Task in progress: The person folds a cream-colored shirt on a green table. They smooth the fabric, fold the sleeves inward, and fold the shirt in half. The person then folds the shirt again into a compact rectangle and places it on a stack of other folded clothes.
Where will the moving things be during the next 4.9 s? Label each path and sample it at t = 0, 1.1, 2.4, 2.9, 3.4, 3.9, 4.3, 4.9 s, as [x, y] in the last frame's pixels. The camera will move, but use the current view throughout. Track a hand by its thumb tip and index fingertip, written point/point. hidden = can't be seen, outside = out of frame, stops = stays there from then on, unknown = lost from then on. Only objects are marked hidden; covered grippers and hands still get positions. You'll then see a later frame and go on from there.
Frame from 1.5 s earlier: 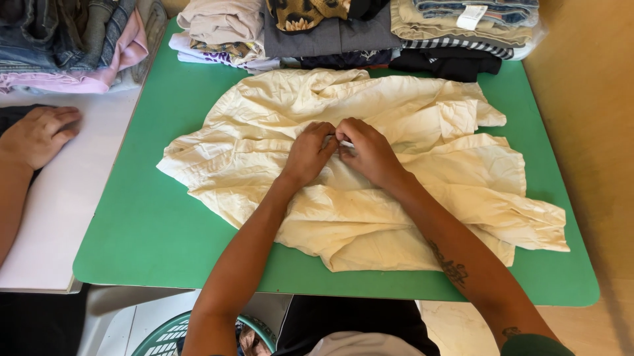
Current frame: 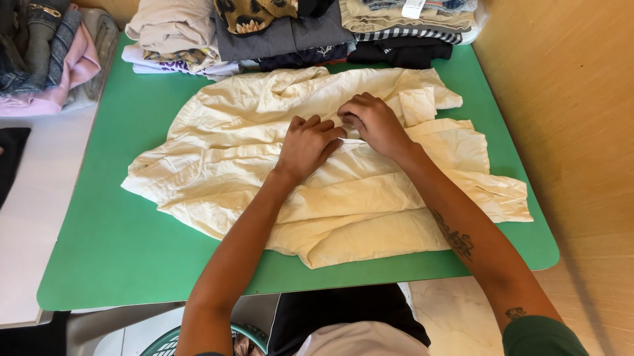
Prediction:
left hand: [339, 142]/[340, 138] [347, 135]/[344, 133] [342, 132]/[338, 134] [342, 130]/[339, 134] [342, 127]/[340, 133] [342, 132]/[339, 137] [343, 140]/[339, 141] [330, 132]/[334, 125]
right hand: [347, 119]/[340, 117] [353, 129]/[349, 128] [345, 139]/[344, 134] [348, 139]/[346, 133] [348, 140]/[349, 133] [342, 148]/[347, 140] [393, 128]/[390, 125] [430, 122]/[429, 111]

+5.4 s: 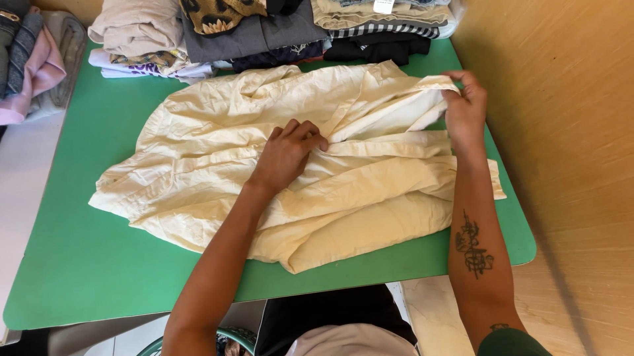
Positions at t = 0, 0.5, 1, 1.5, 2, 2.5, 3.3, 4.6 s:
cream long-sleeved shirt: [312, 168] [294, 166] [287, 175] [283, 177] [281, 179] [287, 183] [291, 187] [260, 177]
left hand: [310, 147]/[317, 150] [283, 147]/[309, 146] [286, 157]/[298, 161] [303, 155]/[302, 154] [301, 151]/[298, 150] [310, 148]/[307, 148] [319, 153]/[317, 152] [321, 148]/[317, 148]
right hand: [446, 92]/[440, 73] [413, 129]/[415, 114] [437, 101]/[446, 75] [343, 151]/[341, 149] [342, 138]/[341, 143] [330, 143]/[331, 147] [325, 148]/[324, 147] [327, 116]/[316, 116]

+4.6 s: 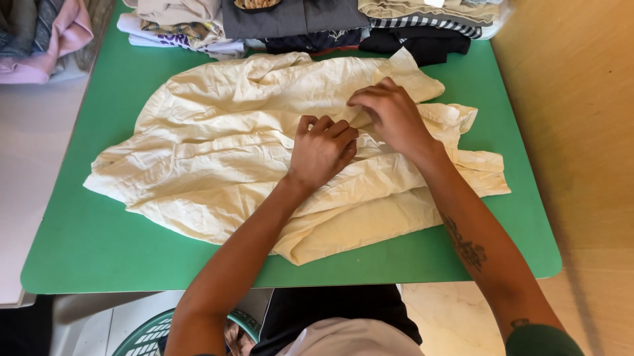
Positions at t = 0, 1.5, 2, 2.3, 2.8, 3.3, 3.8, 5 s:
right hand: [363, 107]/[352, 107] [361, 131]/[361, 126] [355, 142]/[359, 129] [357, 133]/[359, 127] [358, 136]/[361, 128] [359, 135]/[361, 127] [359, 137]/[359, 127] [361, 134]/[384, 130]

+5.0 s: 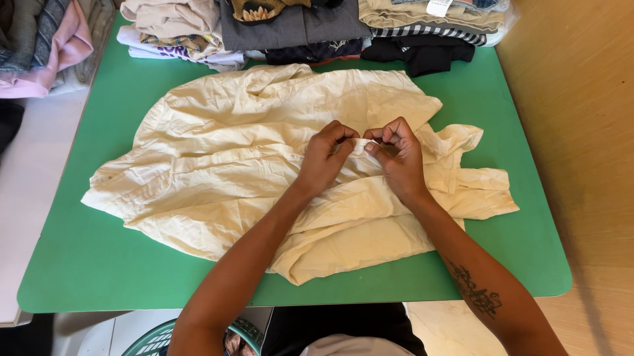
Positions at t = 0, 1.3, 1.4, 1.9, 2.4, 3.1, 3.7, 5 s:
cream long-sleeved shirt: [293, 173] [291, 172] [290, 171] [279, 168] [293, 169] [300, 169] [296, 171] [292, 171]
left hand: [354, 140]/[359, 142] [356, 137]/[353, 143] [361, 141]/[362, 142] [348, 136]/[351, 136] [387, 129]/[384, 117] [386, 117]/[392, 107] [389, 132]/[391, 129] [392, 133]/[393, 130]
right hand: [363, 145]/[387, 141] [384, 123]/[372, 122] [396, 122]/[367, 113] [469, 102]/[457, 84] [411, 179]/[409, 162] [409, 127]/[405, 123] [404, 134]/[399, 122] [401, 133]/[403, 139]

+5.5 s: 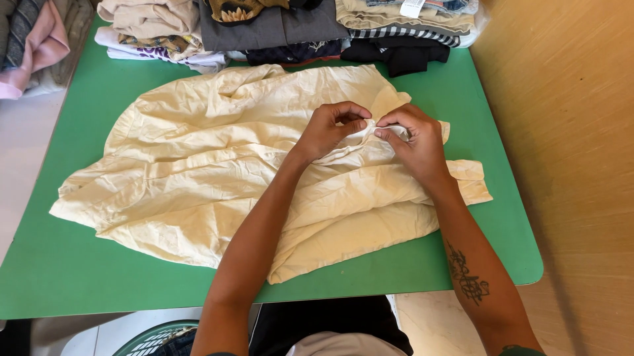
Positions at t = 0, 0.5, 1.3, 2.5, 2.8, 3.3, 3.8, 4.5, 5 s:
cream long-sleeved shirt: [272, 170] [276, 171] [278, 170] [279, 171] [280, 171] [280, 169] [282, 172] [296, 180] [290, 182]
left hand: [367, 126]/[370, 116] [366, 128]/[368, 118] [373, 135]/[370, 128] [368, 128]/[371, 126] [365, 127]/[369, 128] [364, 127]/[367, 130] [365, 128]/[368, 140] [196, 154]/[180, 125] [159, 169]/[152, 155]
right hand: [375, 129]/[380, 126] [372, 129]/[369, 124] [371, 128]/[373, 127] [370, 127]/[370, 126] [370, 132]/[369, 128] [372, 129]/[370, 129] [393, 141]/[390, 136] [432, 111]/[420, 99] [453, 125]/[451, 119]

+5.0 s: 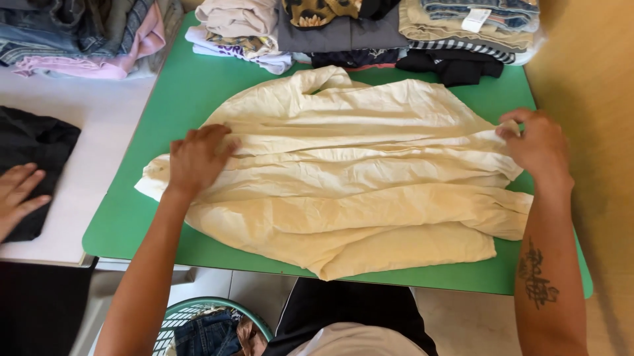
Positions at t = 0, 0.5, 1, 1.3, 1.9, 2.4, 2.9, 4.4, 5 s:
cream long-sleeved shirt: [342, 168] [349, 164] [365, 139] [358, 149] [357, 156] [355, 164] [375, 155] [351, 162] [359, 158]
left hand: [234, 142]/[227, 131] [220, 82]/[214, 77] [269, 122]/[269, 110] [249, 188]/[249, 174] [239, 195]/[243, 158] [220, 215]/[224, 185] [148, 167]/[153, 160] [150, 131]/[148, 142] [181, 118]/[189, 129]
right hand: [502, 131]/[500, 126] [477, 105]/[487, 86] [471, 128]/[467, 105] [483, 209]/[491, 206] [432, 125]/[441, 93] [508, 58]/[505, 43] [508, 171]/[505, 146] [216, 149]/[221, 150] [221, 146]/[204, 147]

